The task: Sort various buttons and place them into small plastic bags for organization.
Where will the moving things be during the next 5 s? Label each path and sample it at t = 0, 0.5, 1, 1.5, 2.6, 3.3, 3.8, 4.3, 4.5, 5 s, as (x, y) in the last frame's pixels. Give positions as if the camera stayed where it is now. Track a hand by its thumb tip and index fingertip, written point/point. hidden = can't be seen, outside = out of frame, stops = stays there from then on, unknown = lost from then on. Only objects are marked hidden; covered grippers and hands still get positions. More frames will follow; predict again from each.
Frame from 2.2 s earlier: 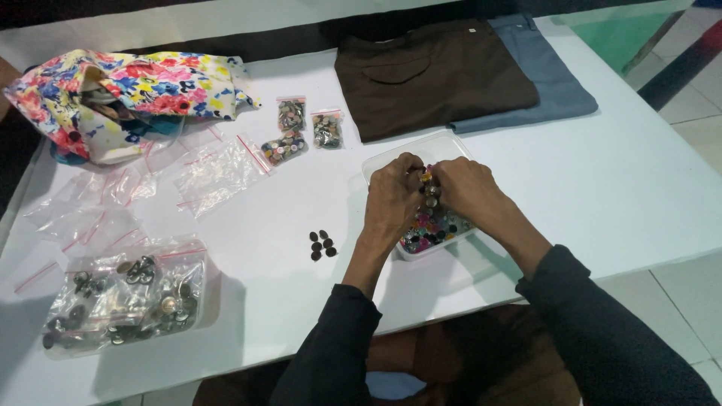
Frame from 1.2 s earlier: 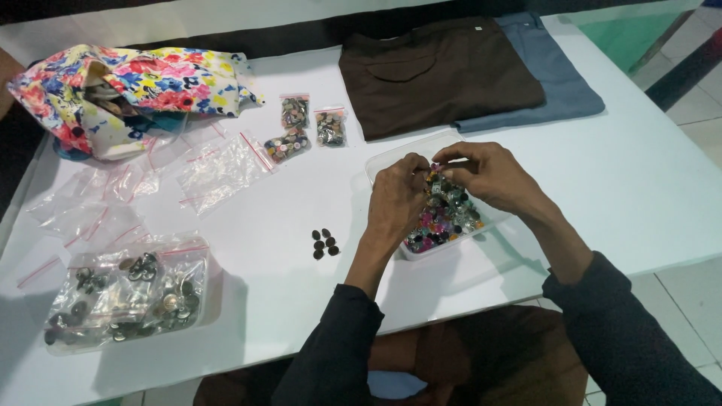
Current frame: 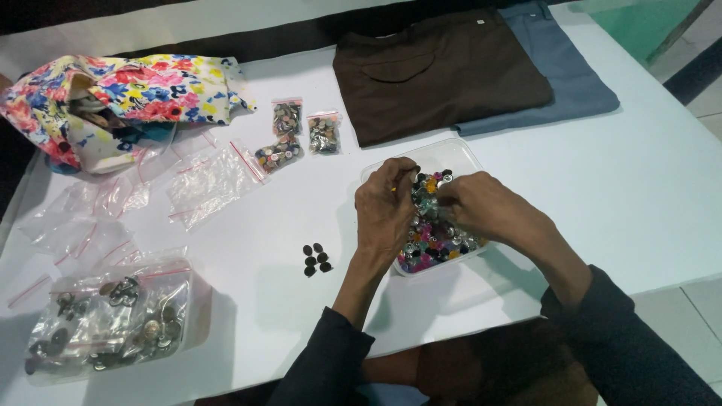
dark round button: hidden hidden hidden hidden (429, 170) (334, 282) (327, 284) (326, 283) (327, 284) (334, 291)
left hand: (410, 174)/(416, 164) (410, 177)/(416, 166) (406, 178)/(412, 168) (407, 180)/(412, 171) (412, 175)/(420, 167) (322, 293)/(323, 284) (317, 297)/(316, 285) (319, 299)/(315, 290) (318, 299)/(318, 289) (316, 305)/(313, 293)
right hand: (449, 210)/(440, 205) (446, 225)/(432, 225) (433, 199)/(429, 200) (441, 208)/(435, 201) (436, 172)/(428, 161) (339, 287)/(339, 280) (336, 285)/(337, 271) (336, 281)/(338, 269) (337, 282)/(338, 270) (344, 285)/(347, 267)

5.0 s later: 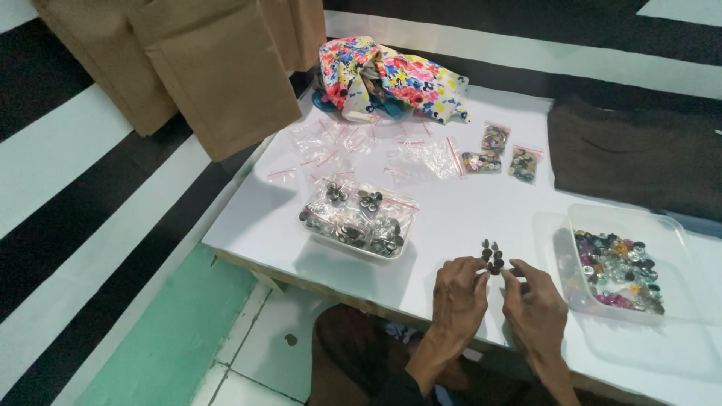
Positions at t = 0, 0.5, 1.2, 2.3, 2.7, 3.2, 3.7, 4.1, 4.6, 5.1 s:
small clear zip bag with red strip: (281, 169) (281, 169) (293, 188) (320, 201) (475, 269) (509, 288) (508, 289) (500, 290) (497, 298) (494, 293)
left hand: (483, 275)/(487, 264) (452, 267)/(452, 252) (298, 205)/(284, 186) (319, 210)/(322, 204) (485, 292)/(457, 254) (517, 290)/(510, 282) (498, 276)/(496, 282) (515, 287)/(505, 279) (496, 285)/(503, 284) (485, 288)/(481, 282)
right hand: (506, 275)/(513, 263) (474, 233)/(477, 221) (297, 178)/(296, 172) (334, 195)/(336, 194) (488, 258)/(487, 254) (540, 284)/(528, 287) (525, 293)/(526, 301) (510, 302)/(508, 304) (496, 309)/(488, 304) (500, 332)/(496, 291)

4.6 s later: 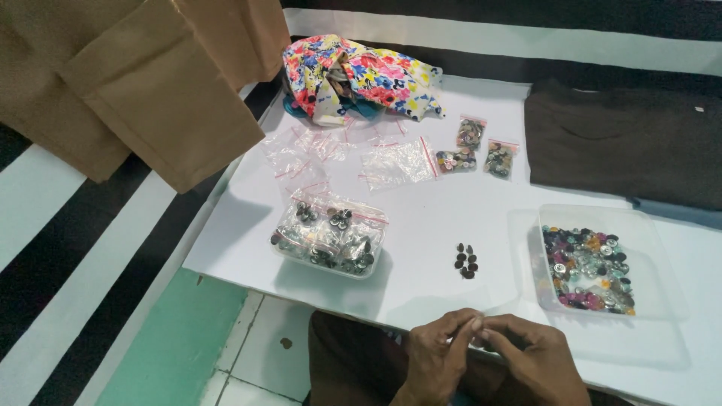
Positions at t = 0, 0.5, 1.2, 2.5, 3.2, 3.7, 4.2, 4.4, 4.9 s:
small clear zip bag with red strip: (478, 329) (474, 326) (490, 334) (450, 299) (456, 287) (457, 278) stops
dark round button: (472, 258) (472, 258) (472, 258) (472, 258) (472, 258) (472, 258) (483, 266) (486, 269) (483, 262)
left hand: (476, 320)/(484, 316) (465, 320)/(460, 314) (485, 350)/(480, 349) (451, 306)/(453, 297) (451, 290)/(457, 282) (452, 284)/(458, 274) (446, 280)/(452, 273) (446, 279)/(454, 270) (445, 276)/(450, 267)
right hand: (482, 334)/(473, 327) (486, 361)/(477, 321) (518, 362)/(498, 344) (480, 284)/(481, 274) (488, 286)/(489, 274) (495, 269)/(485, 255) (482, 260)/(476, 251) (493, 262)/(487, 250) (485, 263)/(479, 253)

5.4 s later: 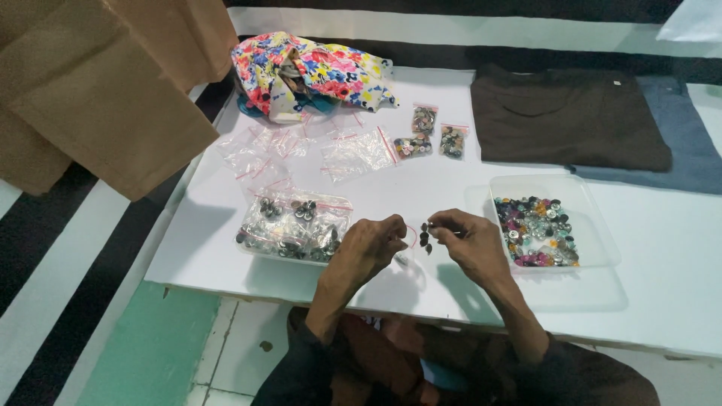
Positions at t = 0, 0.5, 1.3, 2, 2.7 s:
dark round button: (432, 226) (415, 234) hidden hidden hidden
right hand: (436, 232)/(430, 219) (418, 232)/(411, 220) (423, 249)/(418, 219) (434, 245)/(427, 238) (428, 238)/(422, 224)

